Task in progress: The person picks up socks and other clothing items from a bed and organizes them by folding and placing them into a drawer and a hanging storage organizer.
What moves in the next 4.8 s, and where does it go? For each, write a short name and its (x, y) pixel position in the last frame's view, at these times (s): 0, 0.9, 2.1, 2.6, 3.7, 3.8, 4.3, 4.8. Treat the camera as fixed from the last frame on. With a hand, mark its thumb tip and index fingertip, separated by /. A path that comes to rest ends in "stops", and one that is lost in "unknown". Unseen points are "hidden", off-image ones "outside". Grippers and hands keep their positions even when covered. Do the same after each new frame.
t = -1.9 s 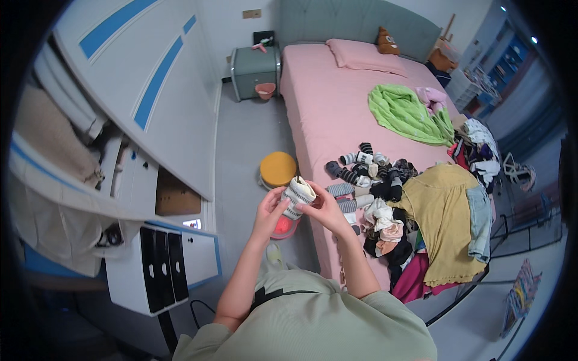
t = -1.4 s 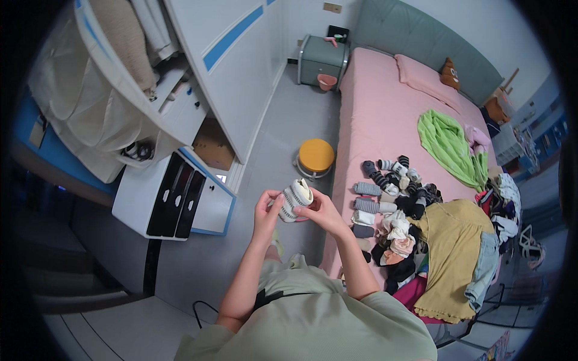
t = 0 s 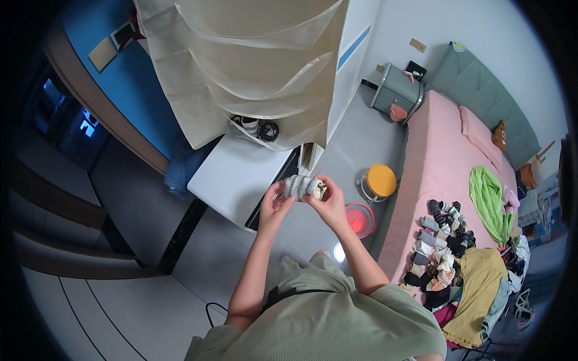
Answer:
white and grey striped rolled socks: (303, 188) (297, 126) (274, 131) stops
left hand: (294, 198)/(286, 181) (286, 155)/(289, 139) (272, 151)/(274, 146) (268, 151)/(272, 140) (297, 173)/(301, 170) (306, 176)/(310, 173) (365, 228)/(367, 226) (408, 262)/(411, 261)
right hand: (306, 196)/(311, 182) (300, 136)/(304, 119) (275, 136)/(280, 126) (279, 135)/(279, 127) (318, 176)/(319, 162) (327, 181)/(329, 167) (381, 237)/(384, 224) (413, 270)/(417, 260)

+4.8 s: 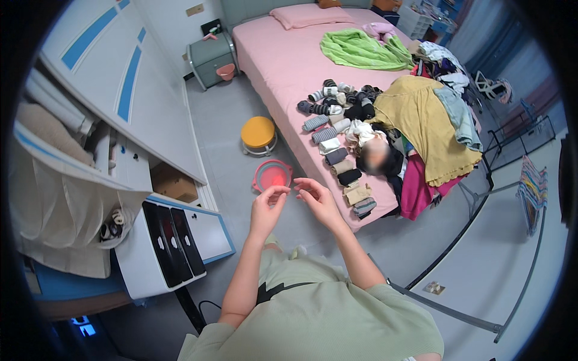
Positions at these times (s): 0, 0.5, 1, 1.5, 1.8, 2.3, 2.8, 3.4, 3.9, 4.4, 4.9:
dark grey rolled socks: (304, 106) (304, 106) (304, 106) (304, 106) (304, 106) (304, 106) (309, 109) (302, 88) (279, 90) (253, 112) (237, 118)
left hand: (283, 194)/(287, 189) (295, 151)/(298, 147) (282, 128)/(285, 127) (291, 117)/(294, 117) (298, 121)/(300, 120) (298, 120)/(292, 116) (301, 116)/(298, 115) (300, 99)/(286, 89) (287, 108)/(274, 96) (258, 133)/(246, 114) (241, 137)/(228, 125)
right hand: (301, 193)/(296, 181) (310, 153)/(309, 141) (302, 129)/(302, 121) (308, 114)/(306, 110) (310, 121)/(309, 117) (307, 124)/(309, 122) (314, 116)/(315, 117) (312, 92)/(313, 92) (288, 89)/(290, 78) (253, 116)/(255, 101) (241, 125)/(239, 110)

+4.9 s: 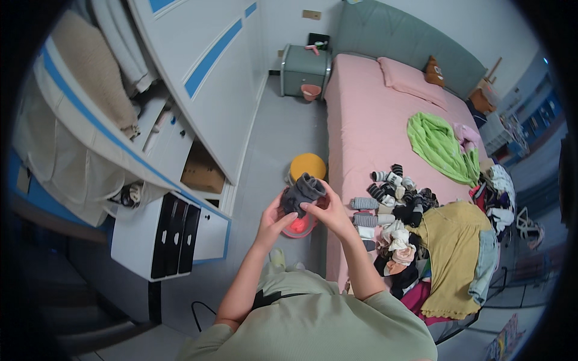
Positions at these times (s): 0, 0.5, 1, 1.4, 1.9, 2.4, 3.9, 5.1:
dark grey rolled socks: (302, 195) (256, 218) (197, 216) (146, 215) (127, 196) (144, 189) (134, 191) hidden
left hand: (295, 215)/(288, 188) (248, 232)/(239, 215) (191, 229)/(187, 213) (144, 225)/(139, 213) (151, 215)/(150, 201) (152, 211)/(154, 203) (145, 220)/(145, 212) (325, 232)/(329, 228)
right hand: (302, 207)/(308, 183) (259, 228)/(263, 205) (200, 225)/(201, 202) (154, 225)/(152, 200) (138, 205)/(129, 185) (156, 195)/(146, 176) (160, 215)/(157, 210) (337, 237)/(337, 229)

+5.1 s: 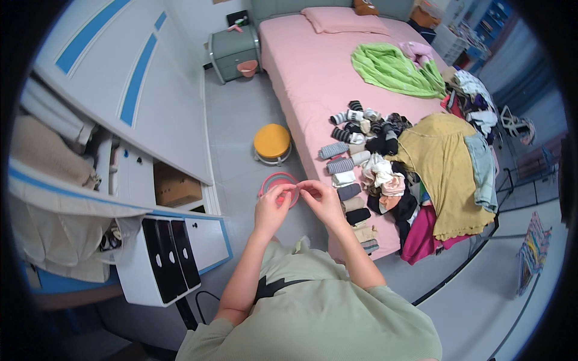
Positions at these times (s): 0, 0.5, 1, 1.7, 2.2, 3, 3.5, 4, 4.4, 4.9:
black folded socks: (376, 144) (376, 144) (376, 144) (376, 144) (375, 148) (379, 135) (351, 118) (318, 124) (297, 134) (289, 163)
left hand: (289, 192)/(292, 186) (315, 162)/(320, 160) (318, 151)/(322, 151) (349, 152)/(353, 152) (363, 159)/(364, 150) (371, 148)/(369, 138) (346, 134)/(343, 125) (315, 135)/(314, 127) (297, 149)/(296, 137) (291, 180)/(287, 166)
right hand: (304, 193)/(301, 185) (339, 163)/(338, 158) (340, 152)/(340, 148) (359, 157)/(362, 153) (366, 159)/(373, 160) (371, 142)/(372, 144) (348, 130)/(354, 129) (318, 139)/(325, 133) (304, 143)/(312, 130) (293, 172)/(297, 151)

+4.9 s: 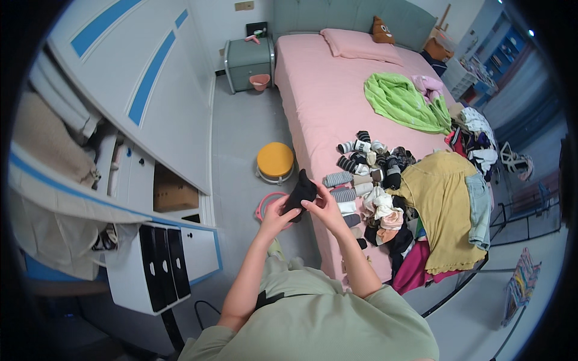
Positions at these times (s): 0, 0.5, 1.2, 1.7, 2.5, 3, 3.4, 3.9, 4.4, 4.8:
black folded socks: (300, 195) (269, 232) (169, 248) (116, 252) (82, 242) (81, 238) (81, 236) (81, 238) (81, 238) hidden
left hand: (299, 211)/(296, 195) (272, 248)/(263, 229) (177, 266)/(168, 247) (103, 262)/(107, 248) (92, 248)/(102, 249) (94, 253)/(100, 252) (100, 249)/(94, 242) (110, 259)/(108, 255) (146, 257)/(147, 255) (216, 236)/(220, 234)
right hand: (303, 204)/(308, 182) (272, 239)/(271, 215) (172, 265)/(164, 234) (121, 263)/(110, 238) (85, 250)/(76, 235) (80, 247)/(72, 235) (82, 246)/(76, 234) (97, 260)/(93, 251) (142, 254)/(133, 239) (233, 234)/(228, 217)

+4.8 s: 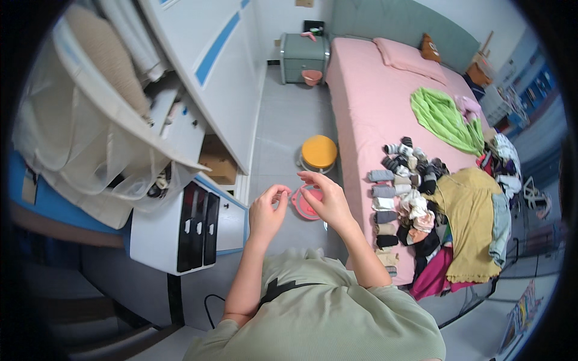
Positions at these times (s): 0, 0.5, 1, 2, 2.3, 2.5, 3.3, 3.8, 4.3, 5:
dark striped rolled socks: (390, 164) (390, 164) (390, 164) (390, 164) (390, 164) (390, 164) (390, 168) (397, 152) (384, 145) (373, 155)
left hand: (284, 193)/(286, 192) (354, 188)/(355, 187) (370, 166)/(371, 166) (372, 172)/(374, 173) (372, 176)/(373, 175) (372, 174)/(372, 171) (386, 165)/(385, 163) (395, 150)/(396, 146) (385, 143)/(384, 126) (379, 154)/(377, 144)
right hand: (304, 190)/(303, 174) (368, 194)/(369, 181) (383, 170)/(386, 160) (389, 169)/(391, 165) (387, 176)/(391, 172) (388, 176)/(393, 171) (386, 173)/(393, 168) (392, 158)/(397, 154) (383, 154)/(381, 149) (393, 158)/(395, 147)

